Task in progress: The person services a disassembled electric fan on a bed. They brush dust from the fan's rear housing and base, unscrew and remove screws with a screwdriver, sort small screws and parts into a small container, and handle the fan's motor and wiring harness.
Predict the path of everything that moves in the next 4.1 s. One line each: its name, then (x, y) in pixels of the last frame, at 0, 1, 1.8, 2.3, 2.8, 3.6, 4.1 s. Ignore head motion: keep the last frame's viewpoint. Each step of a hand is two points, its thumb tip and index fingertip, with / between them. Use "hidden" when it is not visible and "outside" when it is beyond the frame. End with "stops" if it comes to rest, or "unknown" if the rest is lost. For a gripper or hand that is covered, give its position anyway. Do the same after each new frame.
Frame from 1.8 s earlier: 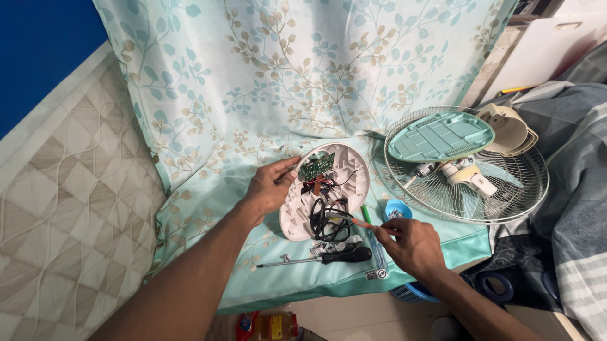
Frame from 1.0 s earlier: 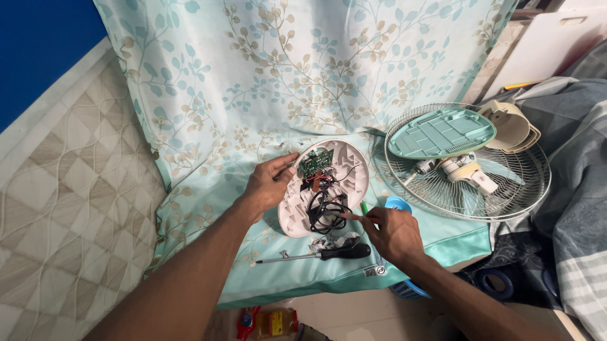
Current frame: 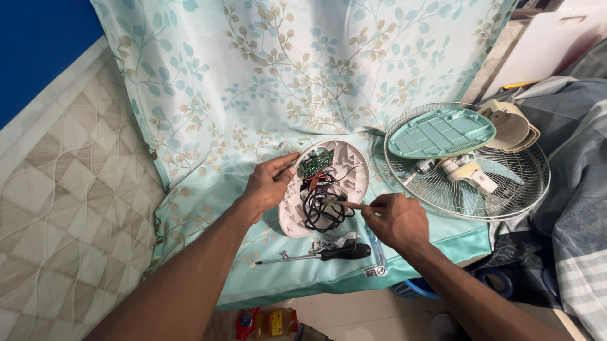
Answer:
orange toothbrush: (357, 206) (317, 213) (373, 198) (361, 188) stops
right hand: (365, 210)/(372, 208) (329, 223)/(333, 224) (382, 204)/(388, 207) (376, 195)/(376, 199) (369, 192)/(375, 193) (369, 195)/(382, 191) (368, 193)/(374, 187)

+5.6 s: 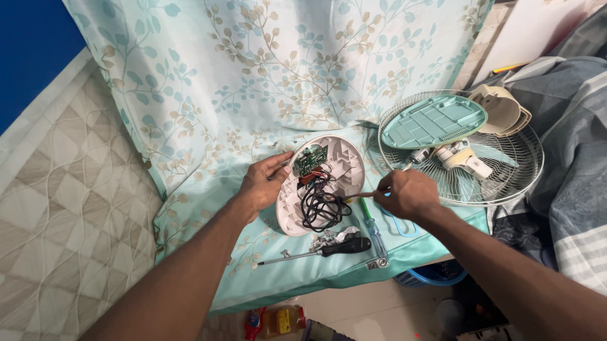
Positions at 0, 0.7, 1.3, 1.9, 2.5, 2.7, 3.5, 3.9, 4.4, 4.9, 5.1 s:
orange toothbrush: (365, 194) (370, 194) (354, 202) (347, 203) (346, 214) (337, 221) (346, 206) (342, 201) (337, 211) (338, 210) (342, 209)
right hand: (375, 198)/(382, 194) (375, 196)/(387, 191) (374, 202)/(370, 205) (362, 195)/(366, 198) (351, 215)/(358, 221) (335, 222)/(347, 230) (356, 204)/(357, 201) (350, 200)/(351, 198) (339, 213)/(346, 212) (347, 207)/(351, 205) (350, 207)/(358, 203)

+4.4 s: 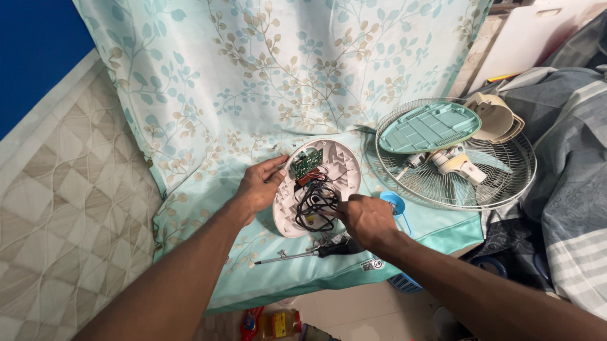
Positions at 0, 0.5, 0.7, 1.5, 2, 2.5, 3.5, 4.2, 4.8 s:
white oval fan base with circuit board: (317, 188) (317, 188) (316, 188) (315, 188) (313, 190) (310, 191) (307, 192) stops
orange toothbrush: (331, 212) (332, 211) (336, 210) (300, 204) (303, 205) (318, 207) (338, 155) (320, 158) (306, 152)
right hand: (333, 214)/(340, 213) (341, 208)/(345, 206) (343, 208)/(351, 205) (311, 218)/(314, 215) (317, 214)/(321, 208) (337, 216)/(340, 211) (347, 148)/(364, 151) (329, 153)/(347, 150) (311, 150)/(316, 145)

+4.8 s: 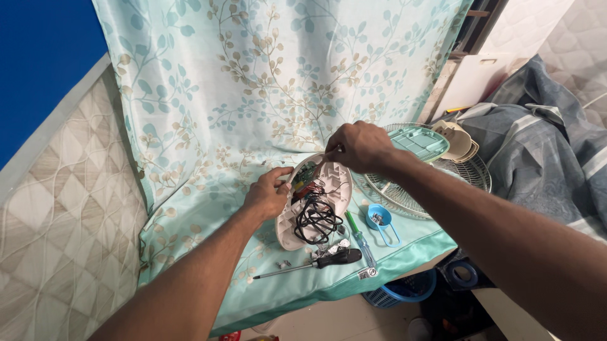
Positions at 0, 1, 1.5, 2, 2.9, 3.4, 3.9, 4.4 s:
white oval fan base with circuit board: (314, 202) (314, 201) (315, 199) (326, 195) stops
orange toothbrush: (322, 161) (353, 147) (365, 152) (371, 157) (388, 169) (377, 176) (380, 176) (376, 184)
right hand: (329, 159)/(331, 155) (368, 137)/(372, 132) (384, 147)/(387, 145) (391, 154)/(391, 155) (401, 166)/(395, 169) (390, 169)/(389, 168) (392, 173)/(392, 172) (388, 179)/(392, 178)

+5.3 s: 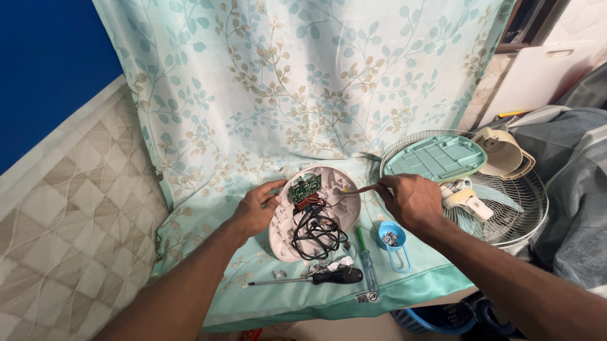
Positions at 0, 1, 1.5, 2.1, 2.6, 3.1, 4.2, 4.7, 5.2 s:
white oval fan base with circuit board: (315, 213) (315, 213) (314, 213) (318, 212) (322, 213) (329, 213) (328, 211) (320, 210) (312, 207)
orange toothbrush: (364, 189) (361, 233) (367, 232) (401, 228) (415, 233) (419, 242) (421, 256) stops
left hand: (279, 199)/(284, 182) (281, 199)/(286, 181) (280, 200)/(285, 182) (279, 209)/(279, 192) (288, 236)/(270, 218) (304, 248)/(274, 231) (296, 251)/(270, 237) (290, 230)/(269, 208) (277, 232)/(273, 207)
right hand: (375, 188)/(380, 186) (372, 234)/(382, 251) (384, 237)/(392, 251) (411, 243)/(410, 244) (432, 246)/(438, 245) (434, 259)/(440, 256) (392, 206)/(397, 192) (359, 204)/(363, 182) (353, 190)/(348, 184)

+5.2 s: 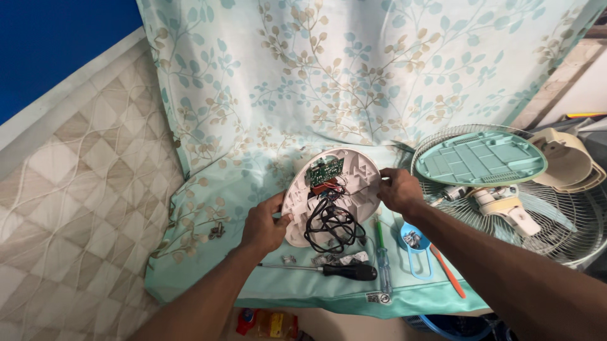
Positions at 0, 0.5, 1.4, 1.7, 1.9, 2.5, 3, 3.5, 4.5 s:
white oval fan base with circuit board: (331, 196) (298, 182) (283, 176) stops
bundled black power cord: (333, 225) (333, 225) (333, 225) (333, 225) (333, 225) (333, 225) (333, 225) (287, 205) (277, 184)
left hand: (291, 218)/(290, 190) (261, 207)/(257, 179) (247, 199)/(239, 183) (246, 222)/(236, 208) (248, 238)/(244, 235) (287, 252)/(283, 247) (266, 221)/(239, 209) (242, 186)/(234, 166) (240, 188)/(236, 167)
right hand: (379, 183)/(374, 176) (341, 163)/(336, 155) (321, 211)/(322, 199) (323, 221)/(323, 219) (338, 232)/(335, 229) (367, 248)/(364, 245) (311, 236)/(328, 195) (287, 227)/(307, 208) (283, 160)/(288, 172)

